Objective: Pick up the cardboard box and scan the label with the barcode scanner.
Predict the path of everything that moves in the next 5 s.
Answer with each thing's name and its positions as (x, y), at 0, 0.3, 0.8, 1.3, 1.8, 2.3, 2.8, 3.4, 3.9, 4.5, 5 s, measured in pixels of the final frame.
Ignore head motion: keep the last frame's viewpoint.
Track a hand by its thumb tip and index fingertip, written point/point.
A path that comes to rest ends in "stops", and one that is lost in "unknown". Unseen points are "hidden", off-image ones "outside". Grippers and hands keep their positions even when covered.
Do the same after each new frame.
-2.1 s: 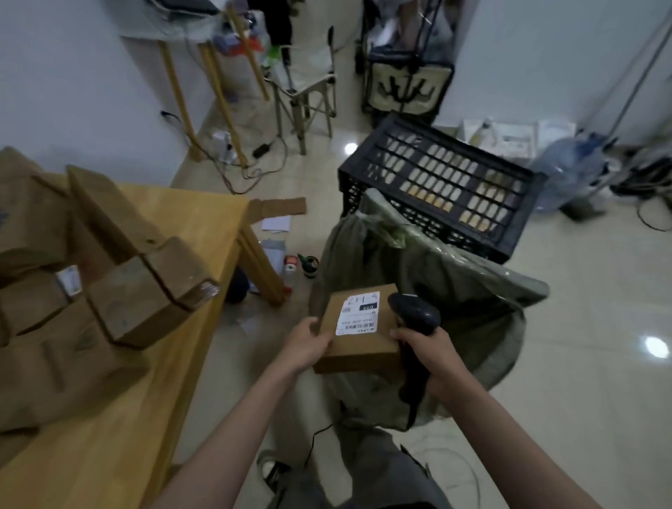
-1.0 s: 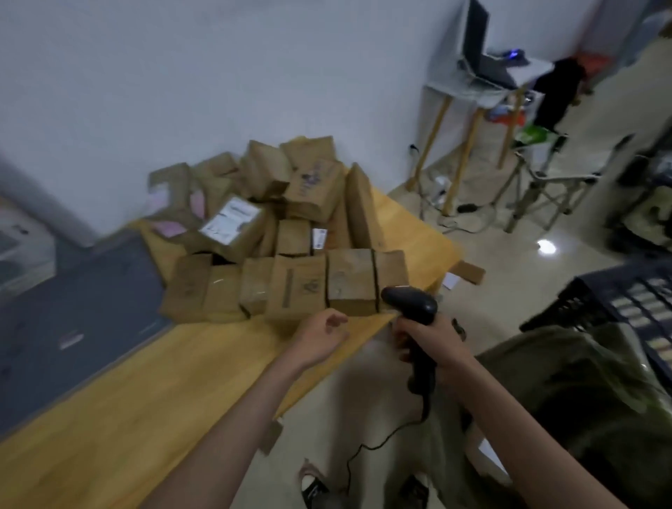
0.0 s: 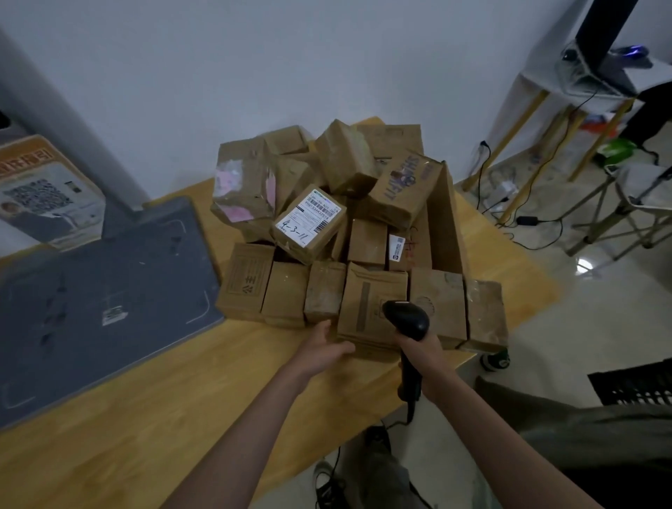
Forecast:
black barcode scanner: (408, 332) (413, 346) (405, 409) (362, 420) (332, 405) (249, 371) (280, 308) (245, 307) (346, 330) outside outside
large cardboard box with printed stripe: (371, 307) (371, 324) (350, 384) (308, 415) (278, 397) (193, 358) (117, 251) (82, 214) (193, 235) (572, 352) outside
left hand: (355, 342)/(328, 320) (360, 359)/(356, 344) (326, 425)/(319, 398) (304, 462)/(281, 421) (263, 423)/(247, 403) (208, 382)/(172, 369) (115, 335)/(95, 285) (86, 300)/(62, 245) (193, 315)/(167, 247) (524, 371)/(485, 330) outside/(624, 496)
right hand: (390, 337)/(396, 331) (393, 353)/(398, 339) (386, 419)/(388, 403) (343, 439)/(346, 420) (308, 420)/(308, 404) (206, 398)/(209, 360) (236, 329)/(240, 328) (194, 330)/(211, 344) (295, 355)/(296, 340) (626, 426)/(626, 398) outside

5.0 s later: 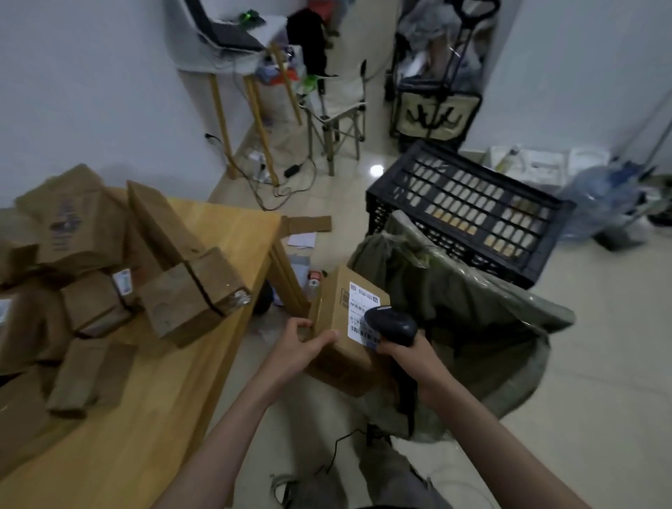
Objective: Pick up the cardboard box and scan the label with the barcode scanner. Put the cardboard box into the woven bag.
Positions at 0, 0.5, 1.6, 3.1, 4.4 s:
black barcode scanner: (395, 333) (444, 338) (323, 275) outside outside
large cardboard box with printed stripe: (349, 331) (395, 351) (395, 367) stops
cardboard box labeled 4-3-11: (13, 325) (13, 325) (13, 325) outside outside
left hand: (338, 329)/(315, 323) (392, 310)/(377, 335) (275, 303)/(263, 293) outside outside
right hand: (375, 349)/(380, 331) (426, 344)/(429, 342) (309, 287)/(311, 284) outside outside

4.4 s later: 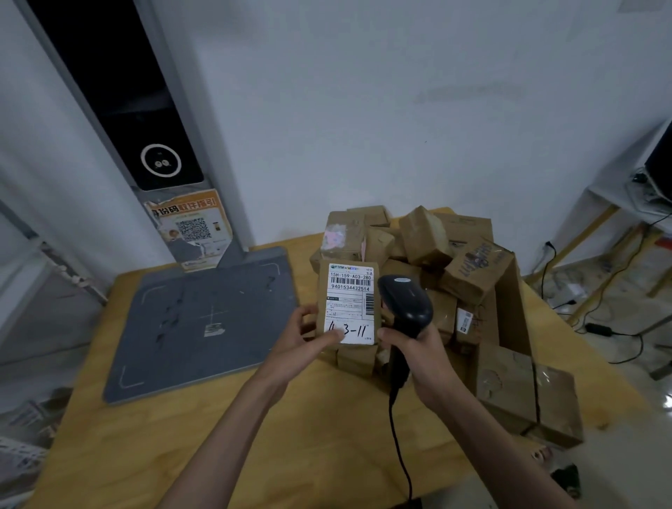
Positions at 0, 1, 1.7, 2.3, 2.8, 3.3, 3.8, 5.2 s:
black barcode scanner: (405, 313) (386, 303) (384, 328) (490, 401) outside outside outside (469, 369)
cardboard box labeled 4-3-11: (349, 304) (327, 295) (312, 310) (425, 366) outside outside outside hidden
left hand: (344, 330)/(324, 307) (350, 342)/(296, 288) (338, 362)/(284, 307) (447, 430)/(394, 357) outside/(665, 489) outside outside (399, 380)/(396, 366)
right hand: (375, 331)/(381, 308) (359, 318)/(359, 311) (350, 340)/(351, 332) (455, 404)/(455, 397) outside outside outside (444, 373)/(447, 364)

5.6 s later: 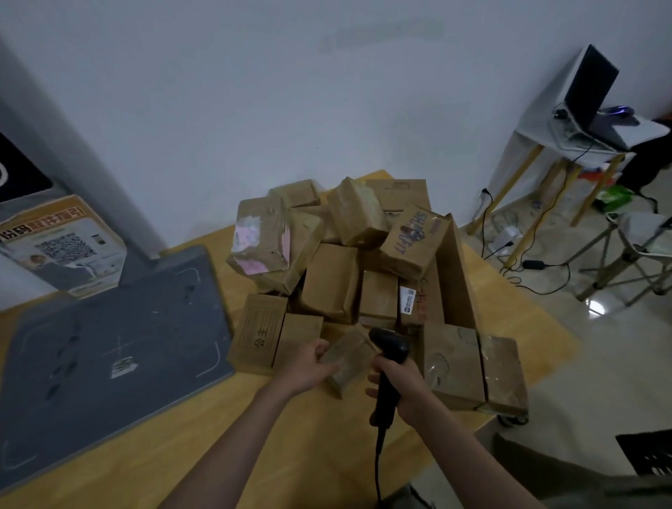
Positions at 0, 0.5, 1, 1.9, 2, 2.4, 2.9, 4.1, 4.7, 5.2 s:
black barcode scanner: (390, 356) (390, 345) (385, 339) (358, 410) (358, 411) (302, 410) (276, 440) outside outside outside
small taped cardboard box: (350, 359) (353, 363) (333, 336) (279, 366) (279, 366) (242, 377) (226, 386) outside outside outside
left hand: (340, 362)/(328, 340) (358, 358)/(338, 329) (315, 351)/(310, 340) (290, 463)/(226, 379) (280, 455)/(226, 379) (235, 436)/(207, 353) (208, 433)/(195, 352) outside/(505, 432) outside outside
right hand: (369, 362)/(373, 357) (369, 354)/(373, 345) (355, 343)/(359, 326) (306, 438)/(315, 391) (312, 441)/(315, 409) (304, 461)/(290, 420) (280, 487)/(265, 430) outside outside outside

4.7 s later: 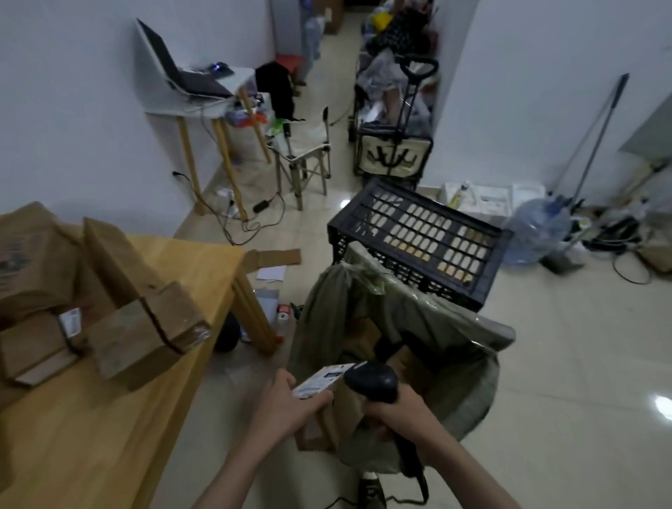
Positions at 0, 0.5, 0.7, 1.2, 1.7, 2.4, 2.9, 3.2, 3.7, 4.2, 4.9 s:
black barcode scanner: (376, 386) (417, 353) (363, 336) (96, 340) outside outside outside outside outside outside outside
small taped cardboard box: (326, 404) (375, 360) (349, 368) hidden hidden hidden hidden hidden hidden hidden hidden
left hand: (333, 390)/(299, 387) (358, 355)/(327, 324) (308, 360)/(289, 334) (51, 421)/(33, 386) outside outside outside outside outside outside outside
right hand: (361, 409)/(363, 395) (407, 377)/(406, 373) (352, 360)/(353, 353) (111, 380)/(104, 369) outside outside outside outside outside outside outside

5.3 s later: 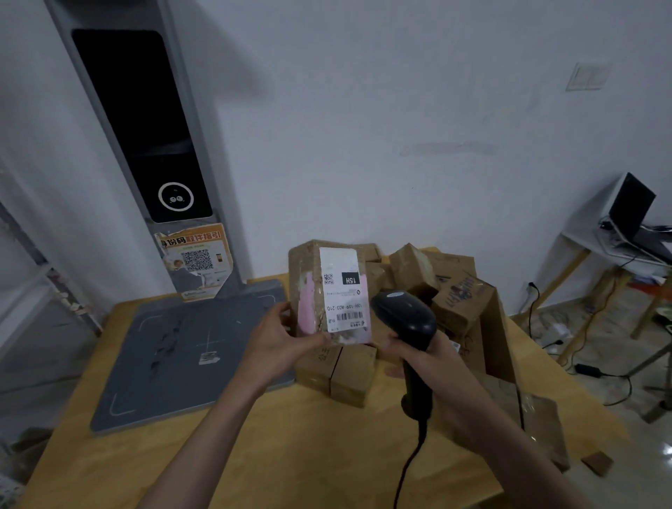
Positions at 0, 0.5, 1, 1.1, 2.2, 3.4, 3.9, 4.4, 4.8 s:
black barcode scanner: (408, 329) (405, 343) (471, 373) (506, 385) outside (624, 478) (440, 345) (396, 347) (382, 354)
cardboard box with pink patches: (330, 294) (322, 284) (395, 324) (435, 347) outside hidden hidden hidden hidden
left hand: (331, 335)/(301, 301) (332, 329)/(295, 291) (387, 361)/(355, 320) (427, 381)/(393, 336) outside (513, 480)/(496, 435) (380, 395)/(365, 367) (356, 376)/(349, 372) (356, 372)/(348, 360)
right hand: (382, 343)/(381, 323) (378, 356)/(373, 330) (440, 378)/(444, 356) (475, 386)/(477, 370) outside (596, 491)/(595, 486) (423, 375)/(425, 360) (382, 361)/(382, 356) (369, 367)/(369, 360)

